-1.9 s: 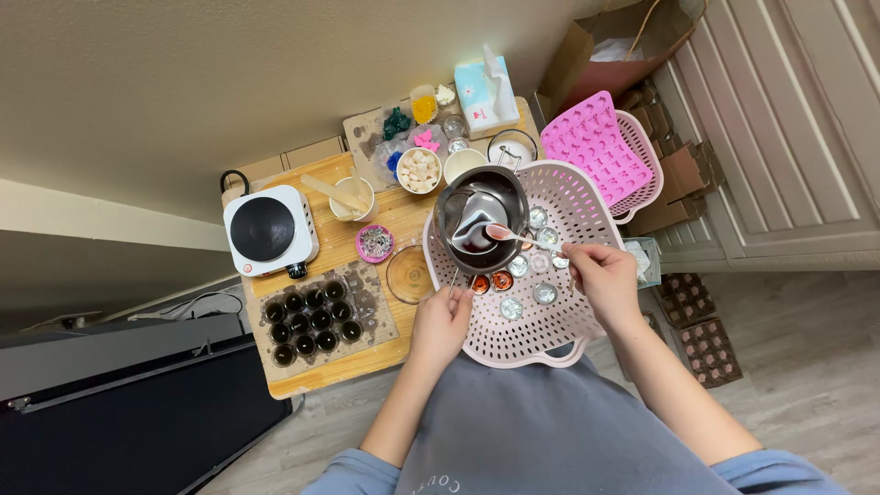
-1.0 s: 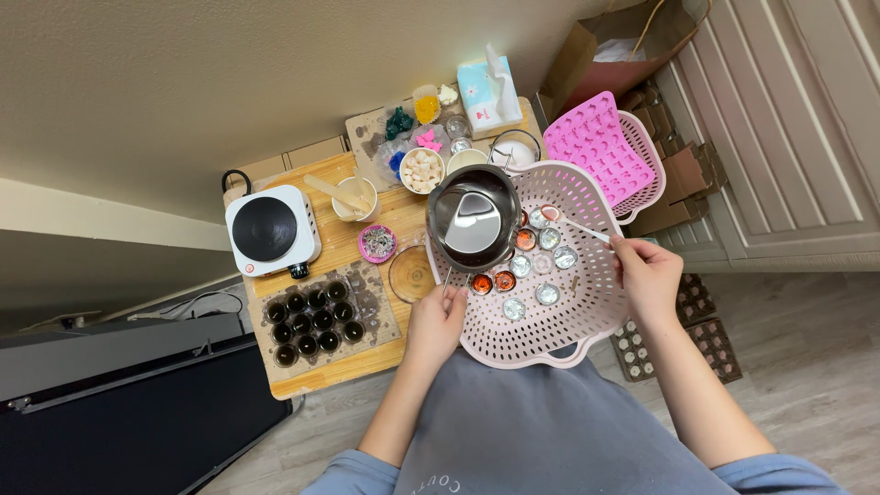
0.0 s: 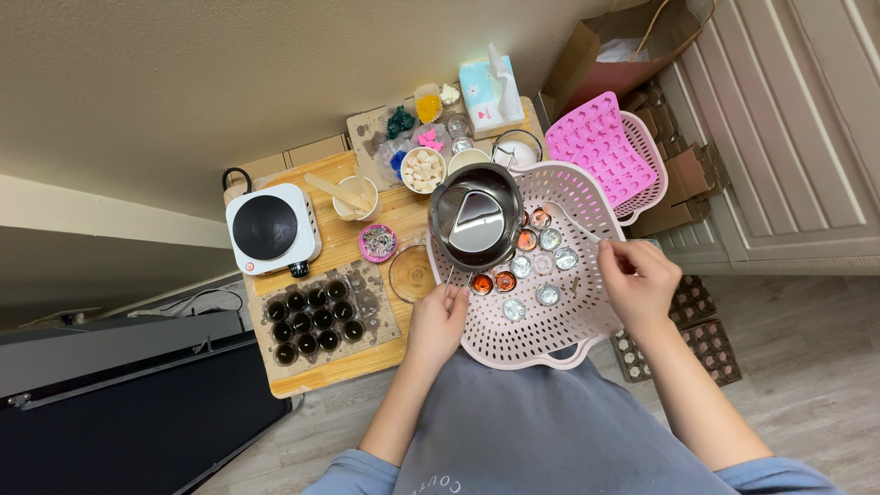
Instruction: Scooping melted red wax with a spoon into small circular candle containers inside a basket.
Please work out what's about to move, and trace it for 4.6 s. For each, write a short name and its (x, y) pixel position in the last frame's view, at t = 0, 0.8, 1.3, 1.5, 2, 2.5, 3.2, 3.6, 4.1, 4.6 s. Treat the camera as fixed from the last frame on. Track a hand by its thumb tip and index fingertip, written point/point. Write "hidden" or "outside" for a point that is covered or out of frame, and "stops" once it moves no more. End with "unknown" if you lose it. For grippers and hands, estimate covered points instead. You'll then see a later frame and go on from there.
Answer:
small white plastic spoon: (575, 223) (518, 241) (530, 235) (541, 228) (573, 227) (567, 228) (535, 229) (520, 242) (521, 241) (513, 246)
right hand: (604, 242)/(608, 246) (557, 247)/(554, 260) (572, 244)/(565, 250) (588, 239)/(580, 244) (613, 236)/(608, 247) (593, 246)/(597, 247) (577, 244)/(579, 244) (558, 249)/(558, 254) (561, 245)/(559, 253) (556, 249)/(551, 255)

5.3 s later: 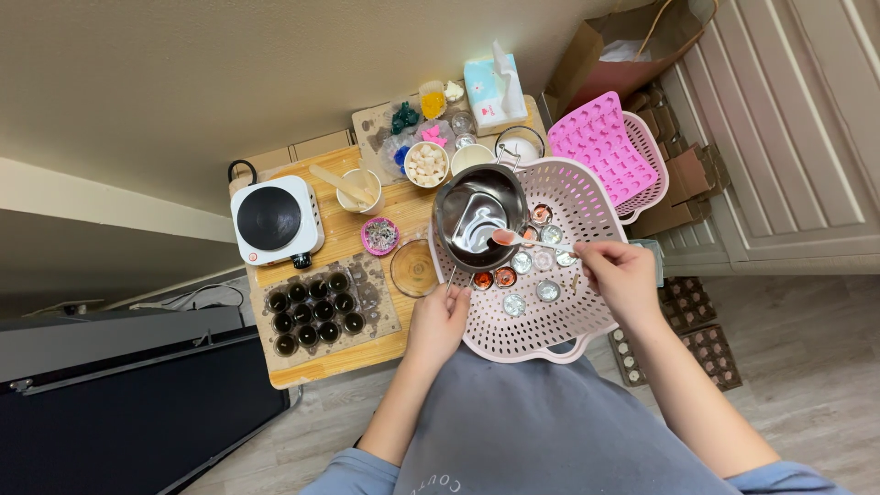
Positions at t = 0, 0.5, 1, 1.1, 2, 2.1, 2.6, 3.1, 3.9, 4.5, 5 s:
steel wax melting pot: (480, 216) (467, 210) (470, 209) (470, 210) (483, 218) (483, 216) (485, 217) (480, 214) (464, 210) (473, 214) (498, 219)
small white plastic spoon: (533, 243) (566, 260) (551, 265) (548, 265) (522, 238) (520, 238) (516, 244) (529, 243) (550, 266) (563, 246) (535, 240)
right hand: (582, 249)/(575, 253) (609, 266)/(601, 273) (580, 280)/(583, 277) (575, 284)/(580, 281) (555, 250)/(559, 250) (554, 250)/(558, 251) (559, 245)/(553, 254) (576, 249)/(569, 256) (579, 281)/(581, 278) (605, 264)/(607, 264) (572, 253)/(574, 252)

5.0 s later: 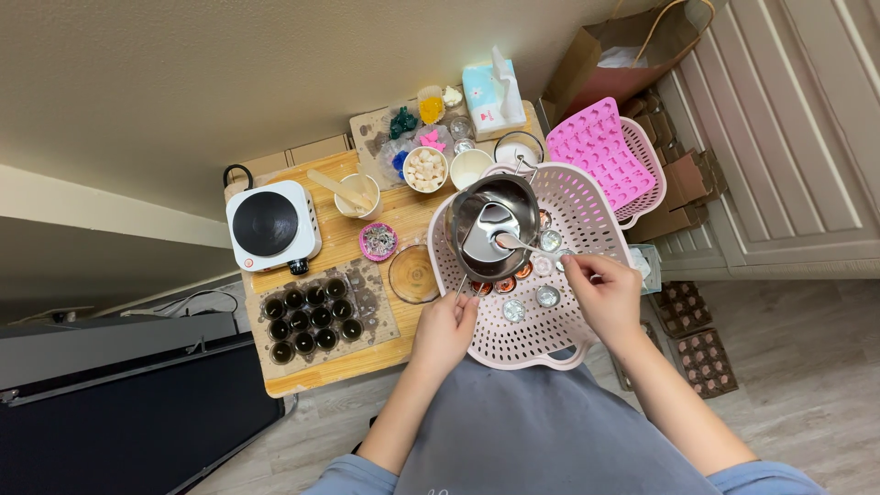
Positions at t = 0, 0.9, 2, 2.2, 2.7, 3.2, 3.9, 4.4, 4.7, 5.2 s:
small white plastic spoon: (529, 247) (537, 251) (582, 251) (580, 252) (575, 243) (533, 249) (534, 245) (585, 242) (590, 250) (582, 252)
right hand: (566, 260)/(569, 259) (582, 256)/(574, 265) (613, 267)/(616, 264) (605, 272)/(608, 270) (613, 260)/(617, 259) (564, 256)/(566, 259) (582, 252)/(572, 254) (631, 251)/(624, 257) (628, 258)/(625, 263) (606, 267)/(611, 268)

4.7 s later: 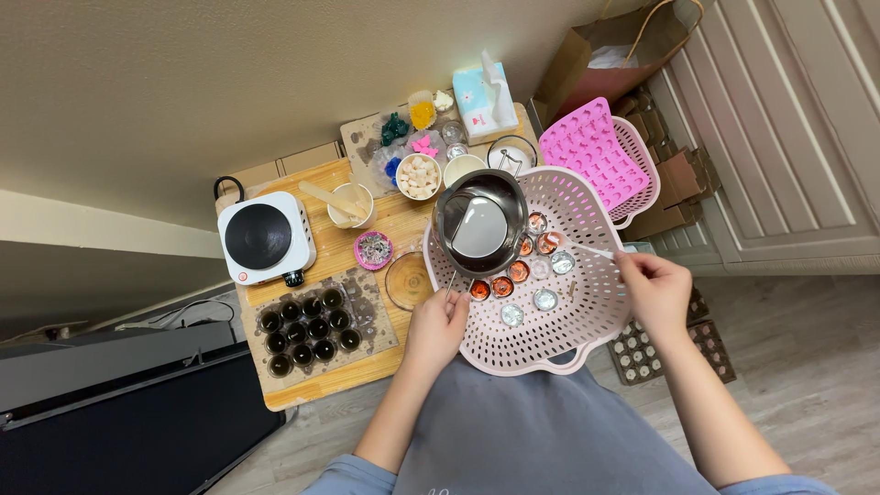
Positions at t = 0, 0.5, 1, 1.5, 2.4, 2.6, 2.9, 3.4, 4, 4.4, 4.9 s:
small white plastic spoon: (583, 247) (574, 250) (544, 243) (517, 259) (557, 233) (570, 231) (569, 231) (562, 231) (539, 239) (526, 254) (536, 253)
right hand: (621, 255)/(618, 260) (599, 265)/(604, 265) (582, 256)/(585, 255) (557, 260)/(553, 268) (604, 239)/(597, 248) (617, 237)/(611, 246) (608, 239)/(605, 242) (586, 247)/(590, 246) (582, 255)/(582, 252) (562, 259)/(560, 264) (583, 256)/(573, 258)

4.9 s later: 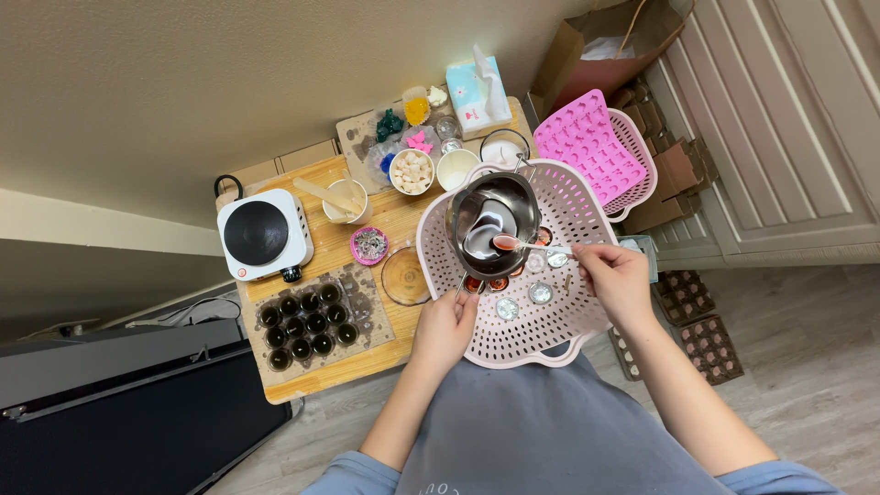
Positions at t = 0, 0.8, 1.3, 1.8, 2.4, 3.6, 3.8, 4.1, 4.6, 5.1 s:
steel wax melting pot: (494, 226) (483, 219) (482, 220) (489, 223) (491, 225) (480, 219) (480, 219) (481, 221) (507, 227) (512, 229)
small white plastic spoon: (533, 247) (571, 264) (571, 267) (539, 242) (526, 247) (566, 262) (564, 265) (573, 256) (548, 245) (544, 250)
right hand: (580, 250)/(571, 252) (609, 272)/(609, 272) (597, 281)/(601, 278) (575, 254)/(579, 252) (569, 247)/(563, 256) (601, 271)/(603, 268) (591, 279)/(595, 275) (610, 265)/(614, 263) (588, 256)/(589, 253) (587, 253)/(581, 262)

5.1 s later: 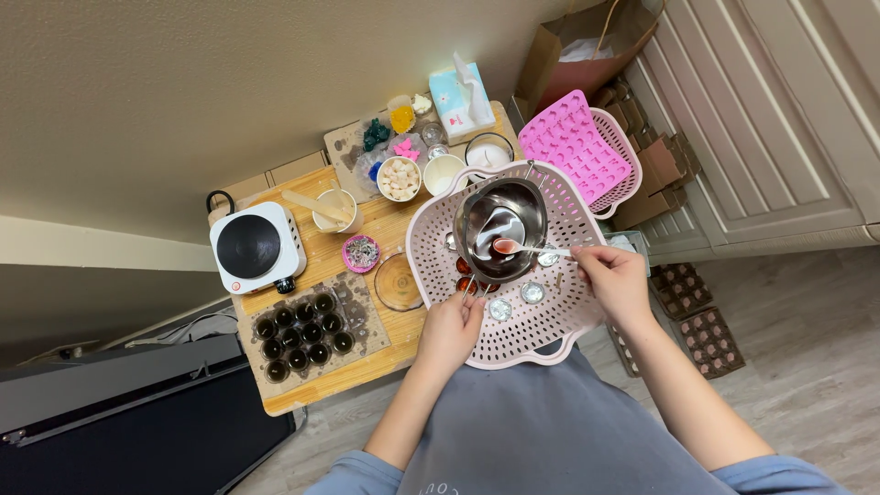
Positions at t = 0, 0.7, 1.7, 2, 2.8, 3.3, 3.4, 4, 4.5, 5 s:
small white plastic spoon: (533, 249) (575, 251) (577, 248) (550, 242) (534, 248) (569, 247) (577, 251) (581, 256) (574, 256) (528, 248)
right hand: (576, 250)/(571, 259) (622, 257)/(615, 264) (610, 266)/(614, 266) (586, 253)/(589, 252) (579, 250)/(572, 257) (619, 253)/(610, 257) (626, 256)/(619, 264) (614, 268)/(616, 266) (603, 273)/(607, 270) (568, 258)/(569, 255)

